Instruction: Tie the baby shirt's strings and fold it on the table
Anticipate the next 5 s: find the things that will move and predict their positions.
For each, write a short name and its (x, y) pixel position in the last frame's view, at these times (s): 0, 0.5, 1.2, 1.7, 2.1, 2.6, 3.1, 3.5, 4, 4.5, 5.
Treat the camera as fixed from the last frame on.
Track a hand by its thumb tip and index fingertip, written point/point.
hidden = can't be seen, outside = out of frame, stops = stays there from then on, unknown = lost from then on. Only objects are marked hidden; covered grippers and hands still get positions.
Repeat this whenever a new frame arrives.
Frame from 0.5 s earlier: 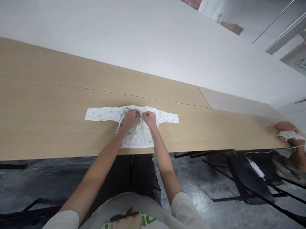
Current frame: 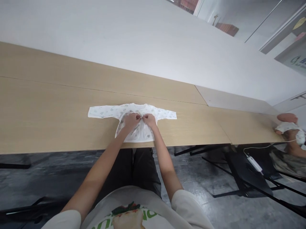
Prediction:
left hand: (140, 118)/(141, 119) (140, 116)/(140, 116) (139, 116)/(140, 116) (138, 116)/(139, 116) (138, 116)/(139, 117) (137, 116)/(140, 116) (137, 125)/(139, 125) (140, 125)/(140, 125) (140, 125)/(141, 125) (138, 124)/(139, 123) (138, 124)/(139, 122)
right hand: (143, 118)/(142, 119) (143, 117)/(141, 118) (142, 118)/(141, 118) (141, 116)/(141, 119) (142, 116)/(143, 119) (140, 118)/(141, 122) (142, 124)/(140, 127) (143, 125)/(141, 126) (142, 124)/(140, 126) (141, 125)/(140, 123) (140, 126)/(140, 124)

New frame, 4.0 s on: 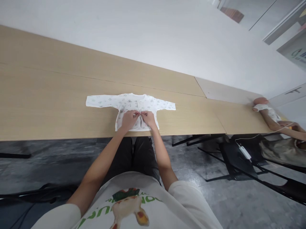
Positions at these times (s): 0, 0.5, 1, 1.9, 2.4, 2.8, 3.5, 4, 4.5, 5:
white patterned baby shirt: (137, 112) (137, 112) (137, 112) (137, 112) (137, 112) (137, 112) (137, 112) (137, 112) (137, 114) (138, 88)
left hand: (139, 115)/(140, 115) (137, 114)/(138, 113) (137, 114)/(138, 112) (137, 116)/(138, 115) (137, 120)/(138, 116) (135, 129)/(136, 125) (132, 128)/(133, 129) (128, 121)/(129, 122) (125, 99)/(123, 97) (123, 69)/(111, 68)
right hand: (141, 114)/(139, 116) (140, 115)/(139, 113) (139, 116)/(139, 114) (141, 116)/(138, 115) (140, 117)/(137, 116) (142, 122)/(141, 122) (141, 129)/(140, 130) (145, 121)/(143, 122) (152, 100)/(152, 100) (160, 76)/(164, 80)

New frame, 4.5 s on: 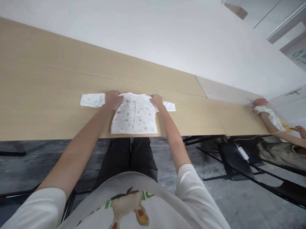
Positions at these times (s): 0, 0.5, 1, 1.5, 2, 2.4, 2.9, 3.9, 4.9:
white patterned baby shirt: (135, 113) (136, 87) (135, 101) (134, 113) stops
left hand: (122, 97)/(120, 95) (120, 66)/(108, 65) (113, 106)/(112, 104) (109, 124)/(113, 121) unknown
right hand: (151, 99)/(151, 99) (160, 75)/(164, 78) (154, 110)/(156, 111) (164, 126)/(161, 124) (171, 125)/(168, 123) (174, 122)/(179, 122) (167, 114)/(166, 113) (133, 123)/(132, 117) (141, 115)/(139, 116)

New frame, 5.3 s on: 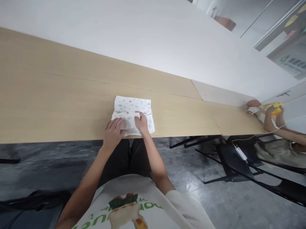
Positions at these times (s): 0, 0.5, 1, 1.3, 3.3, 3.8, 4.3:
white patterned baby shirt: (133, 115) (133, 115) (133, 115) (133, 116) (129, 122) stops
left hand: (123, 128)/(126, 121) (117, 131)/(126, 125) (116, 132)/(122, 127) (117, 133)/(123, 127) (110, 119)/(105, 112) (107, 118)/(107, 114) (111, 121)/(111, 115)
right hand: (135, 117)/(134, 112) (139, 119)/(139, 113) (141, 118)/(140, 114) (142, 121)/(142, 116) unknown

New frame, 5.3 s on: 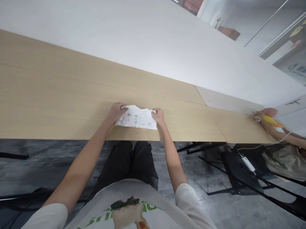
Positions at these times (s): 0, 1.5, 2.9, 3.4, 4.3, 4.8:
white patterned baby shirt: (137, 118) (139, 126) (136, 121) stops
left hand: (127, 109)/(126, 108) (108, 109)/(101, 111) (134, 107)/(135, 108) (137, 108)/(138, 108) stops
right hand: (153, 112)/(152, 112) (155, 109)/(162, 111) (141, 107)/(138, 108) (141, 108)/(138, 108) (141, 108)/(138, 109) (143, 108)/(141, 105)

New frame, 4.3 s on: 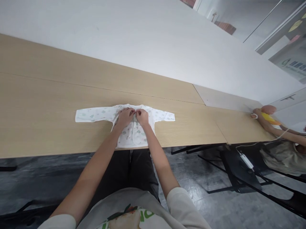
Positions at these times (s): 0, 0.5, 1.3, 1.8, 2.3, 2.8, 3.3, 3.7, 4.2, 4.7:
left hand: (134, 112)/(135, 112) (133, 113)/(135, 111) (134, 120)/(134, 119) (134, 116)/(134, 118) (135, 116)/(136, 116) (135, 117)/(137, 114) (134, 125)/(134, 126) (133, 125)/(133, 126) (135, 125)/(137, 126) (135, 127)/(137, 125)
right hand: (138, 112)/(135, 113) (139, 112)/(138, 108) (138, 120)/(136, 120) (138, 117)/(136, 117) (138, 116)/(136, 116) (141, 116)/(139, 112) (137, 126)/(135, 127) (138, 125)/(136, 127) (139, 125)/(136, 126) (138, 126)/(137, 124)

